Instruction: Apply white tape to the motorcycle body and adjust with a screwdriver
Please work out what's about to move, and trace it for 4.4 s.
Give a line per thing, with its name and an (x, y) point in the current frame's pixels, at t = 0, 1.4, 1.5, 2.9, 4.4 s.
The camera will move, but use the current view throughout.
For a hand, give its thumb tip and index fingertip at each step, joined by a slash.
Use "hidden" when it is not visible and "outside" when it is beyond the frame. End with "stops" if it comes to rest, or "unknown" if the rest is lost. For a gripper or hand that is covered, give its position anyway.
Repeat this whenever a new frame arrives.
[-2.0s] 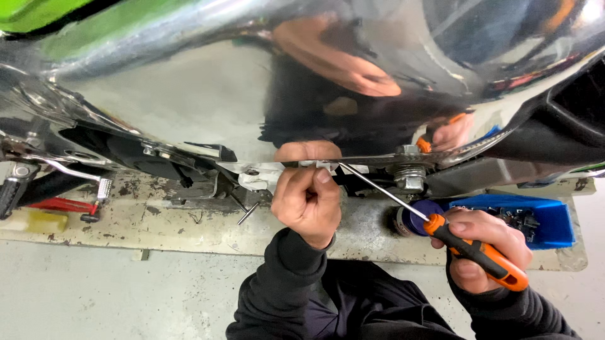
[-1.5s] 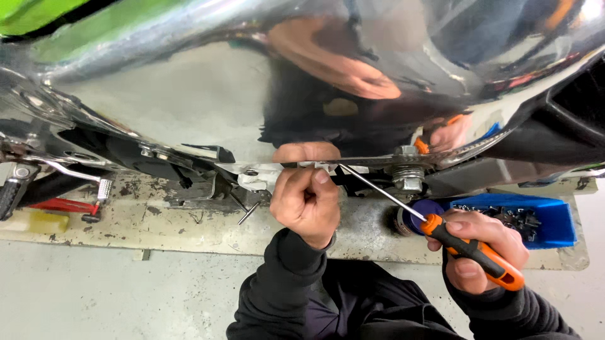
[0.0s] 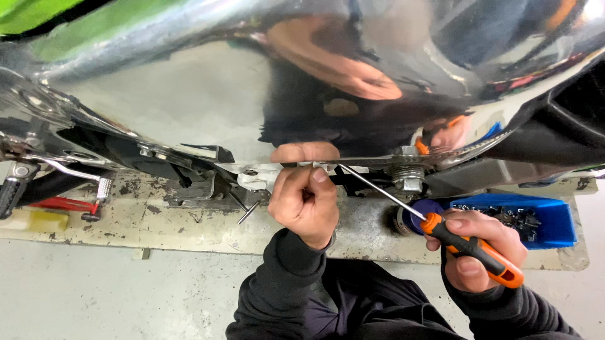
small piece of white tape: (326, 168) (326, 169) (326, 169) (326, 169) (307, 163)
left hand: (317, 171)/(319, 176) (314, 166)/(316, 183) (315, 166)/(318, 183) (312, 165)/(313, 182) (309, 162)/(301, 182)

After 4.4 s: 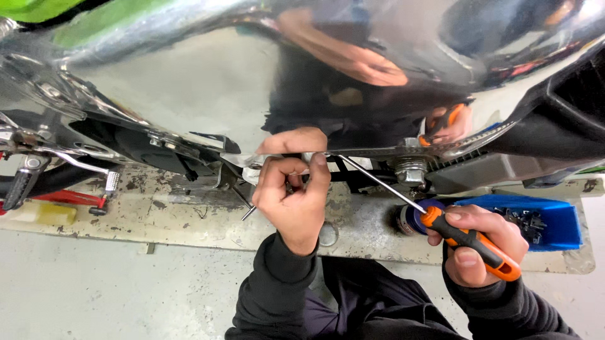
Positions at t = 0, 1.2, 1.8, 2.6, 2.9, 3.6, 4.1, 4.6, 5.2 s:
orange and black screwdriver: (433, 218) (440, 225) (436, 223) (438, 220) (437, 221) (429, 228) (425, 233) (426, 231) (455, 236)
small piece of white tape: (312, 157) (323, 164) (331, 160) (332, 160) (332, 159) (333, 158) (334, 159) (337, 159) (342, 182)
left hand: (315, 155)/(306, 175) (321, 169)/(311, 193) (353, 170)/(341, 194) (352, 168)/(336, 196) (352, 167)/(344, 190) (351, 167)/(358, 173) (351, 169)/(344, 191) (353, 169)/(356, 179) (359, 182)/(361, 187)
right hand: (465, 250)/(453, 219) (478, 259)/(463, 228) (476, 257)/(458, 225) (477, 251)/(460, 222) (476, 255)/(458, 223) (456, 264)/(449, 229) (447, 273)/(445, 237) (448, 268)/(443, 231) (488, 285)/(485, 246)

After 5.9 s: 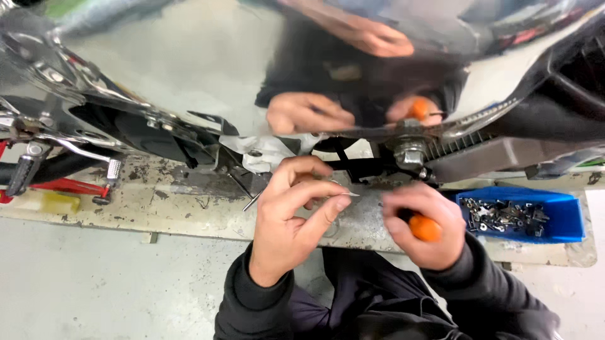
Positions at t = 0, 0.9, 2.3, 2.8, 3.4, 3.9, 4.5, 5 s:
orange and black screwdriver: (422, 226) (382, 200) (382, 213) (388, 195) (367, 182) (366, 185) (347, 183) (356, 173)
small piece of white tape: (350, 195) (339, 191) (341, 200) (339, 191) (311, 179) (311, 173) (298, 156) (312, 153)
left hand: (345, 199)/(347, 194) (336, 194)/(337, 182) (339, 208)/(346, 184) (335, 188)/(339, 182) (315, 180)/(306, 156) (312, 174)/(294, 141) (295, 149)/(298, 150) (306, 159)/(294, 144)
right hand: (386, 217)/(385, 200) (342, 191)/(349, 193) (341, 208)/(345, 190) (349, 190)/(356, 185) (330, 176)/(334, 178) (328, 179)/(333, 181) (313, 175)/(313, 177) (319, 167)/(325, 170)

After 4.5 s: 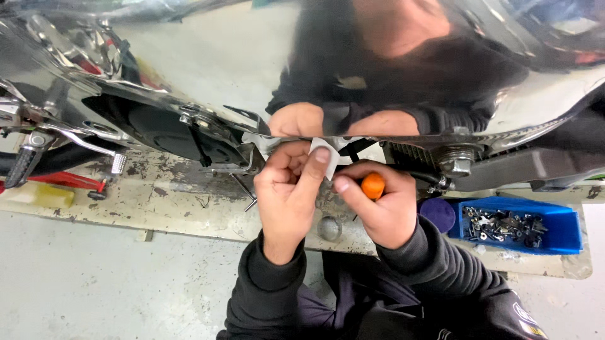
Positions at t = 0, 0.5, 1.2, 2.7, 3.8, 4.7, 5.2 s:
orange and black screwdriver: (372, 187) (381, 178) (400, 204) (296, 317) (315, 306) (372, 191) (389, 204)
small piece of white tape: (324, 158) (337, 155) (340, 156) (336, 158) (332, 159) (328, 164) (335, 181)
left hand: (322, 151)/(324, 152) (334, 161)/(321, 145) (331, 148)/(336, 153) (329, 144)/(334, 146) (305, 141)/(320, 150) (300, 179)/(326, 176) (295, 182)/(299, 152)
right hand: (337, 178)/(336, 180) (343, 170)/(348, 173) (371, 186)/(366, 172) outside/(313, 339) outside (342, 181)/(342, 181) (353, 189)/(356, 196)

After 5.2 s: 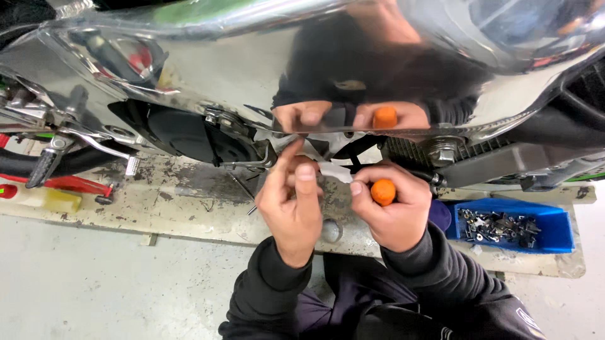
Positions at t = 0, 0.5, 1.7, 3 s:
orange and black screwdriver: (383, 192) (381, 186) (360, 221) (305, 267)
small piece of white tape: (335, 172) (338, 159) hidden (340, 147)
left hand: (301, 169)/(303, 146) (320, 169)/(321, 152) (320, 147)/(320, 148) (328, 140)/(330, 138)
right hand: (351, 179)/(354, 185) (351, 175)/(354, 180) (326, 287)/(312, 277) (290, 320)/(302, 305)

